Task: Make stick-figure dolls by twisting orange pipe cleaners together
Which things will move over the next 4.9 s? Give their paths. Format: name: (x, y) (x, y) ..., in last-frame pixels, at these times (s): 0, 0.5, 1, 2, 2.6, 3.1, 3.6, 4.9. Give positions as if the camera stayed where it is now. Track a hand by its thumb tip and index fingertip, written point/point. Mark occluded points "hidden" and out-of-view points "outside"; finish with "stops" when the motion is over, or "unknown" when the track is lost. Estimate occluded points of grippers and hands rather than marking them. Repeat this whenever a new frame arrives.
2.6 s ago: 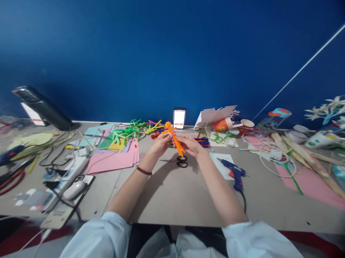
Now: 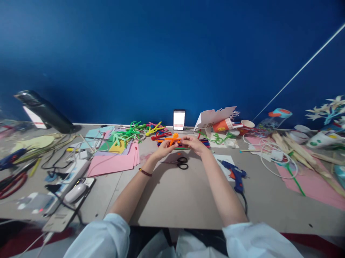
orange pipe cleaner stick figure: (174, 141) (176, 147) (177, 145) (181, 148) (173, 144) (169, 145) (169, 144) (168, 140)
straight orange pipe cleaner: hidden hidden hidden (181, 140) (208, 115) (208, 115) (191, 129) (181, 137)
left hand: (179, 145)/(174, 149) (182, 154)/(177, 154) (178, 147)/(179, 148) (181, 152)/(180, 152) (176, 146)/(174, 150) (174, 144)/(175, 148) (171, 137)/(174, 148) (169, 135)/(169, 138)
right hand: (181, 142)/(181, 141) (187, 143)/(185, 143) (186, 143)/(184, 143) (187, 141)/(184, 140) (206, 124)/(205, 124) (203, 124)/(206, 119) (190, 131)/(190, 130) (189, 139)/(187, 141)

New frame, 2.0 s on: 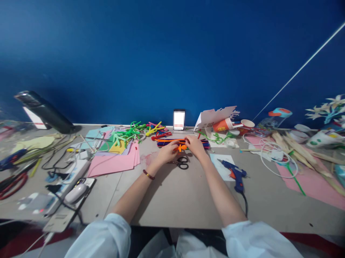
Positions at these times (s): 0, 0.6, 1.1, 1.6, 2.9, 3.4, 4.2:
orange pipe cleaner stick figure: (181, 148) (173, 144) (169, 145) (169, 144) (168, 140) (169, 140) (171, 140)
straight orange pipe cleaner: (181, 140) (208, 115) (207, 115) (191, 129) (181, 136) (176, 137) (176, 136)
left hand: (181, 152)/(181, 151) (176, 145)/(174, 150) (174, 144)/(175, 148) (171, 137)/(174, 148) (169, 135)/(169, 138) (170, 135)/(170, 140) (172, 136)/(173, 139)
right hand: (187, 141)/(184, 140) (206, 124)/(205, 124) (203, 124)/(206, 118) (190, 131)/(190, 130) (189, 138)/(187, 141) (182, 141)/(180, 141) (178, 138)/(177, 138)

